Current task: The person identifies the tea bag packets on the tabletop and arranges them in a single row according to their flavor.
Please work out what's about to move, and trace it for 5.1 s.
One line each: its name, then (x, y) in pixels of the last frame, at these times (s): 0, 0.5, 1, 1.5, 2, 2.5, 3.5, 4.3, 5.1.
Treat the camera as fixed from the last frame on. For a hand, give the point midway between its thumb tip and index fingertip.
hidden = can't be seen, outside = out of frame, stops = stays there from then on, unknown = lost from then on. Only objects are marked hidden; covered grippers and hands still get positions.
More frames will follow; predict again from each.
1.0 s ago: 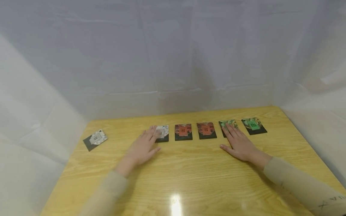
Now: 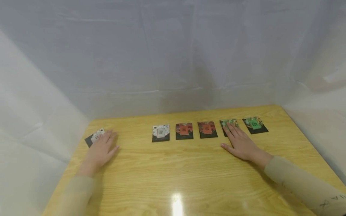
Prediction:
white and black tea bag packet: (96, 139) (97, 137) (97, 138) (99, 138) (104, 138) (117, 137) (130, 136) (131, 134) (133, 135)
left hand: (116, 138) (104, 139) (102, 140) (105, 140) (111, 140) (124, 139) (133, 137) (133, 142) unknown

